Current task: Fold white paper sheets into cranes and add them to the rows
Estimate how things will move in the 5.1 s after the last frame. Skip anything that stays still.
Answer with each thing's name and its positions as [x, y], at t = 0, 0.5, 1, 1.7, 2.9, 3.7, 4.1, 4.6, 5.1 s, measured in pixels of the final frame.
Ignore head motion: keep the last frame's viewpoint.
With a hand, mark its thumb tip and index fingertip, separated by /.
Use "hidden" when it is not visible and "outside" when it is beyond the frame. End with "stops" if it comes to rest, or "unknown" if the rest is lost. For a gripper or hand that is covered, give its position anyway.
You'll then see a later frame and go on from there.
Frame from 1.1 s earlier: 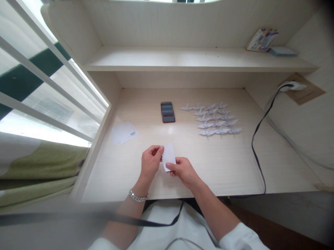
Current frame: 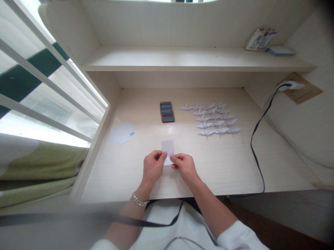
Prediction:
folded white paper sheet: [168, 152] [169, 153] [171, 157] [172, 159] [168, 141] [168, 138] [168, 145] [164, 144] [167, 144]
left hand: [166, 154]/[166, 155] [167, 154]/[166, 156] [169, 157]/[168, 161] [170, 158]/[169, 159] [164, 137]/[163, 137] [163, 134]/[162, 134] [166, 138]/[166, 139] [160, 137]/[161, 138] [163, 138]/[163, 139]
right hand: [171, 156]/[171, 160] [172, 156]/[172, 158] [174, 152]/[175, 155] [173, 147]/[173, 148] [172, 135]/[172, 135] [177, 130]/[175, 134] [170, 140]/[169, 141] [175, 143]/[175, 144] [172, 140]/[172, 141]

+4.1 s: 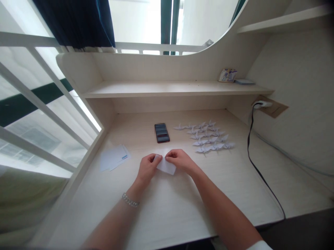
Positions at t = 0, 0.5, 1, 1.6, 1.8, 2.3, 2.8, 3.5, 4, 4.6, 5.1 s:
folded white paper sheet: [165, 165] [161, 165] [164, 164] [173, 161] [167, 163] [158, 163] [164, 169] [167, 169] [161, 160] [160, 165] [159, 166]
left hand: [162, 157]/[163, 159] [156, 157]/[157, 158] [159, 157]/[160, 159] [155, 160]/[155, 162] [161, 158]/[160, 159] [151, 154]/[151, 157] [158, 156]/[158, 161] [161, 161]/[161, 159] [154, 157]/[153, 155] [160, 160]/[159, 159] [160, 161]/[160, 159]
right hand: [167, 159]/[166, 160] [173, 162]/[172, 163] [169, 159]/[169, 161] [176, 155]/[177, 157] [172, 156]/[172, 159] [174, 163]/[173, 164] [165, 164]/[166, 167] [166, 162]/[167, 163] [166, 162]/[166, 159] stops

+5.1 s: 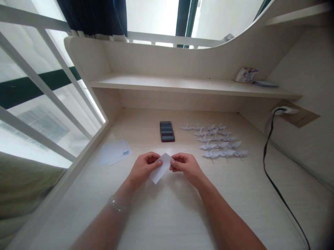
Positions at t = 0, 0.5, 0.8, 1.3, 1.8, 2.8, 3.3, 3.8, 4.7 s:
right hand: [171, 163]/[169, 161] [173, 164]/[169, 160] [169, 164]/[166, 163] [170, 164]/[167, 163] [169, 165]/[167, 163] [167, 166]/[165, 164] stops

